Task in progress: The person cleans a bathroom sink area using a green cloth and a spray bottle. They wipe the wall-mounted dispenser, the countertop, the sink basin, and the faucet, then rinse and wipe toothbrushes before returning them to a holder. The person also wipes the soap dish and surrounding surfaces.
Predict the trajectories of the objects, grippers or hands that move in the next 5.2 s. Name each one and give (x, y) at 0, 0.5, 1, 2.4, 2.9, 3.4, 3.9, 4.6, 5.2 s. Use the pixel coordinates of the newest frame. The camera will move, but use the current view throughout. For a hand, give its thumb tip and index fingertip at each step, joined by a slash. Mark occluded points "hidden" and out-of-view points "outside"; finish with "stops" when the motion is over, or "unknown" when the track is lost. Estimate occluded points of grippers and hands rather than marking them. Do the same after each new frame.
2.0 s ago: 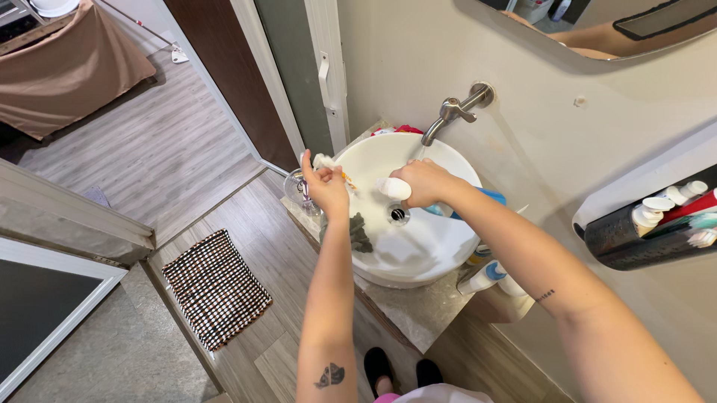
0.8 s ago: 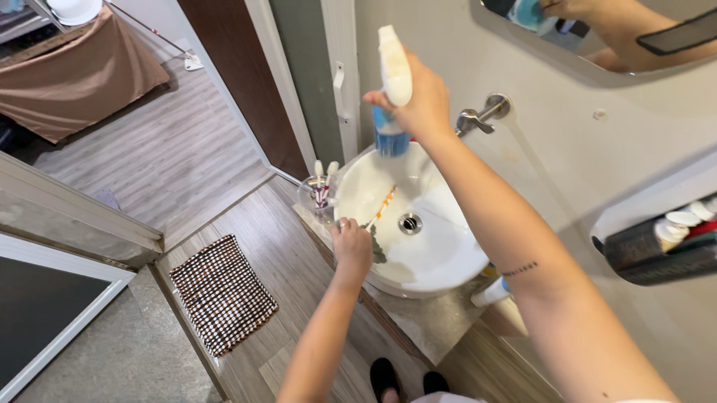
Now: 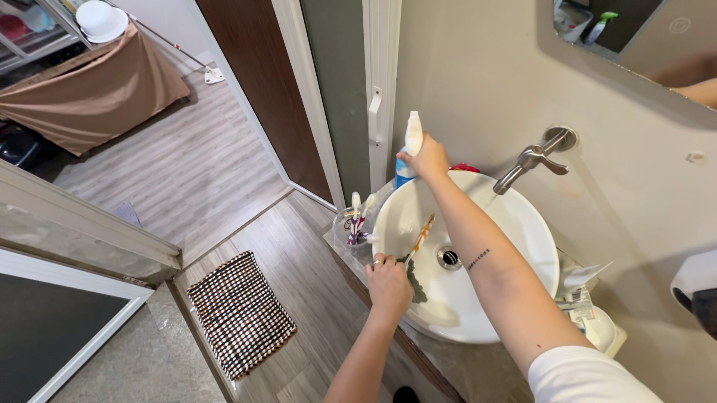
green cleaning cloth: (414, 284) (414, 284) (409, 280) hidden hidden outside outside outside outside
dark tilt-out dispenser compartment with toothpaste tubes: (705, 310) (705, 310) (705, 310) outside outside outside outside outside outside
left hand: (401, 278)/(402, 274) (399, 292)/(395, 290) (404, 276)/(400, 278) outside outside outside outside outside (626, 318)/(638, 288)
right hand: (399, 158)/(417, 143) (420, 169)/(432, 142) (401, 260)/(400, 253) outside outside outside outside (697, 343)/(691, 324) (692, 336)/(678, 317)

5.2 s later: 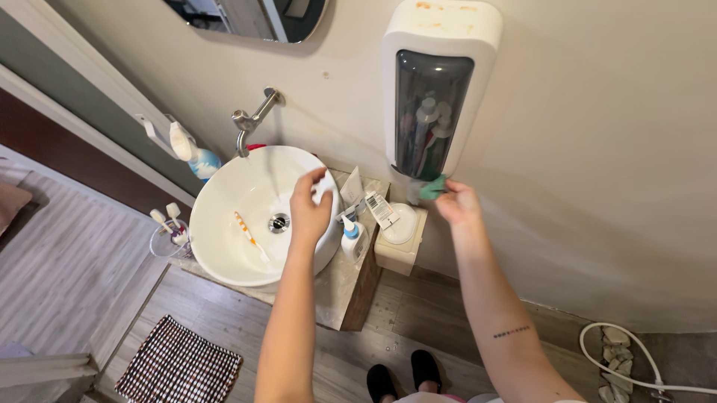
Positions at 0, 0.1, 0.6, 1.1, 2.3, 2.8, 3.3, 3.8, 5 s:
green cleaning cloth: (432, 189) (442, 190) (391, 223) (435, 180) (534, 107) outside (544, 46) (434, 223) (443, 239)
white Cetaphil pump bottle: (353, 240) (353, 240) (361, 236) (410, 131) outside outside outside stops
blue and yellow face wash tube: (352, 210) (352, 210) hidden hidden hidden hidden hidden (353, 220) (371, 112)
white Neutrogena tube: (381, 210) (381, 210) (381, 210) (381, 210) (381, 210) (381, 210) (381, 210) (381, 210) (397, 214)
left hand: (329, 191)/(323, 168) (330, 217)/(324, 191) (370, 241)/(356, 226) (430, 157)/(382, 115) outside outside outside (348, 192)/(346, 185) (361, 107)/(348, 83)
right hand: (448, 179)/(439, 171) (456, 184)/(450, 174) (396, 225)/(391, 205) (445, 144)/(427, 142) (556, 67)/(540, 85) outside (571, 41)/(552, 17) (435, 207)/(427, 209) (416, 205)/(420, 206)

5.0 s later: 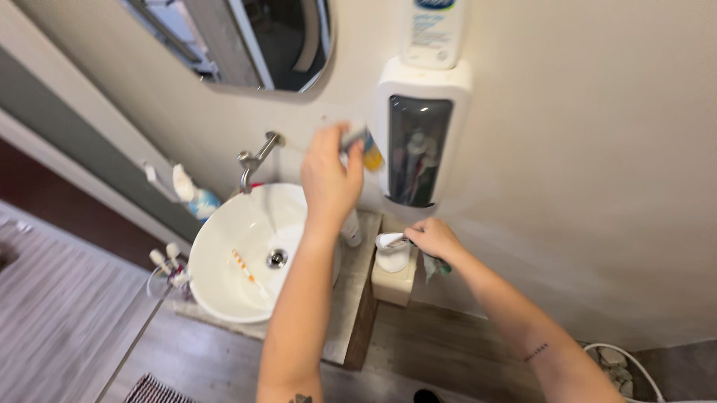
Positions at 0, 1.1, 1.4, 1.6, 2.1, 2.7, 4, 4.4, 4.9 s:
green cleaning cloth: (435, 263) (470, 93) (481, 103) (481, 104) (485, 119) (485, 118) (486, 124) (490, 132) (482, 133)
white Cetaphil pump bottle: (434, 29) (434, 29) (434, 29) (434, 29) outside outside outside (486, 14) (477, 6)
blue and yellow face wash tube: (365, 149) (410, 16) (411, 14) (413, 12) outside (415, 4) outside outside outside
white Neutrogena tube: (391, 241) (446, 28) (443, 33) (438, 32) (441, 42) (450, 23) (440, 34) (437, 34) (427, 36)
left hand: (357, 144)/(347, 126) (444, 74)/(374, 9) (450, 71)/(374, 6) (451, 71)/(377, 5) (450, 55)/outside (455, 59)/(435, 10) (467, 68)/(390, 18) (460, 72)/(397, 22) (447, 78)/(391, 24)
right hand: (407, 232)/(411, 233) (453, 22)/outside (469, 38)/(479, 5) (458, 46)/(469, 22) (467, 57)/(492, 37) (468, 55)/(487, 28) (469, 63)/(484, 42) (477, 72)/(497, 51) (459, 75)/(482, 51)

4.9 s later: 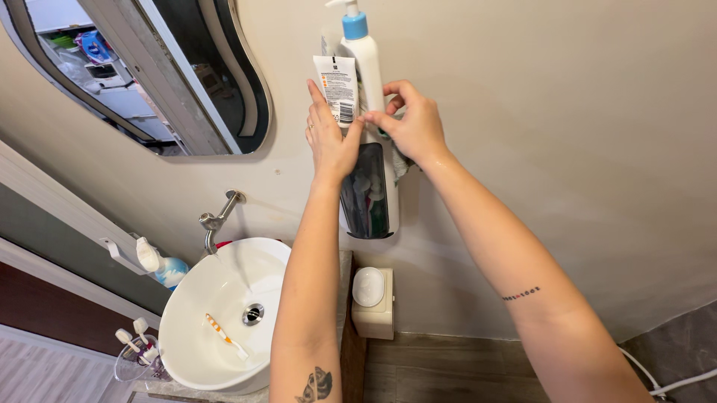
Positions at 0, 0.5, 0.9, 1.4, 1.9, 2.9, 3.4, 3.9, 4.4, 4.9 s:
green cleaning cloth: (401, 160) (409, 165) (416, 176) (396, 247) (358, 278) (326, 283) (310, 288) (289, 247) (312, 313) (296, 248)
white Cetaphil pump bottle: (365, 65) (365, 69) (368, 113) stops
white Neutrogena tube: (338, 90) (337, 89) (335, 112) stops
white tube with pale blue end: hidden hidden hidden (314, 266) (315, 254) (297, 260) (236, 289) (240, 294) (242, 288) (244, 285)
left hand: (363, 119)/(306, 84) (354, 134)/(296, 90) (344, 134)/(295, 95) (297, 198)/(280, 168) (314, 256)/(308, 255) (271, 266)/(280, 263) (243, 289)/(224, 290) (251, 294)/(232, 294) (252, 289)/(235, 289) (257, 287)/(239, 287)
right hand: (370, 117)/(385, 95) (371, 126)/(390, 97) (393, 128)/(405, 117) (365, 225)/(363, 214) (353, 265)/(349, 259) (326, 248)/(319, 249) (311, 274)/(309, 268) (289, 236)/(281, 236) (313, 321)/(310, 297) (300, 251)/(285, 247)

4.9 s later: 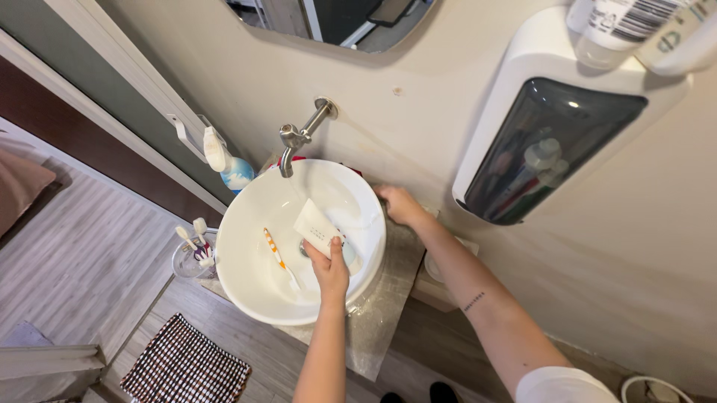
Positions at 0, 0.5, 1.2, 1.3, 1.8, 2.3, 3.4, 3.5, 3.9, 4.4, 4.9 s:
green cleaning cloth: (380, 194) (415, 201) (391, 277) (391, 277) (390, 294) (379, 175) (363, 115) (377, 156) (352, 107) (416, 203) (395, 229)
right hand: (384, 200)/(368, 189) (423, 218)/(412, 208) (398, 286)/(392, 279) (404, 285)/(394, 275) (402, 303)/(396, 299) (382, 197)/(370, 181) (375, 144)/(363, 121) (381, 172)/(369, 153) (365, 133)/(349, 111) (428, 213)/(411, 199) (399, 254)/(384, 235)

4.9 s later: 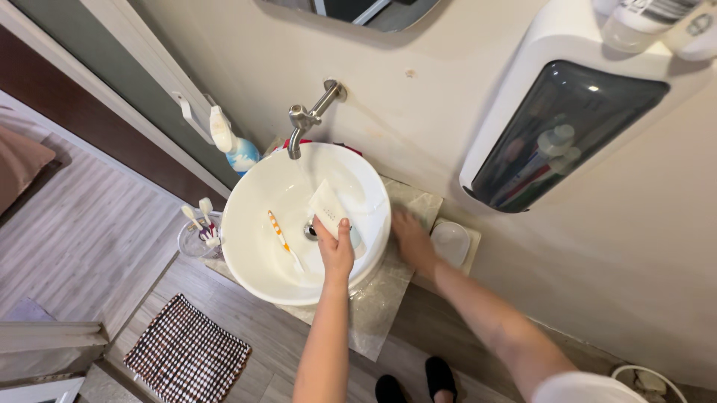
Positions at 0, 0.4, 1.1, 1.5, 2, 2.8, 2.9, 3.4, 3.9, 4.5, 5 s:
green cleaning cloth: (399, 215) (397, 267) (388, 248) (395, 188) (379, 286) (370, 175) (369, 172) (371, 176) (370, 263) (413, 177) (432, 199)
white tube with pale blue end: (330, 212) (328, 210) (335, 211) (332, 213) (332, 209) (330, 213) (330, 210) (330, 210) (326, 203) (395, 143) (406, 159)
left hand: (344, 222)/(322, 210) (341, 218)/(320, 207) (347, 219)/(327, 207) (342, 220)/(322, 209) (345, 218)/(325, 208) (342, 218)/(322, 208) (342, 218)/(321, 208) (341, 218)/(321, 209) (341, 211)/(323, 202) (402, 155)/(389, 140) (406, 162)/(399, 150)
right hand: (403, 239)/(388, 221) (402, 266)/(399, 252) (382, 262)/(382, 255) (406, 196)/(399, 183) (389, 292)/(374, 271) (375, 177)/(380, 180) (374, 169)/(375, 144) (368, 167)/(362, 177) (363, 256)/(373, 244) (420, 193)/(404, 175) (436, 214)/(426, 206)

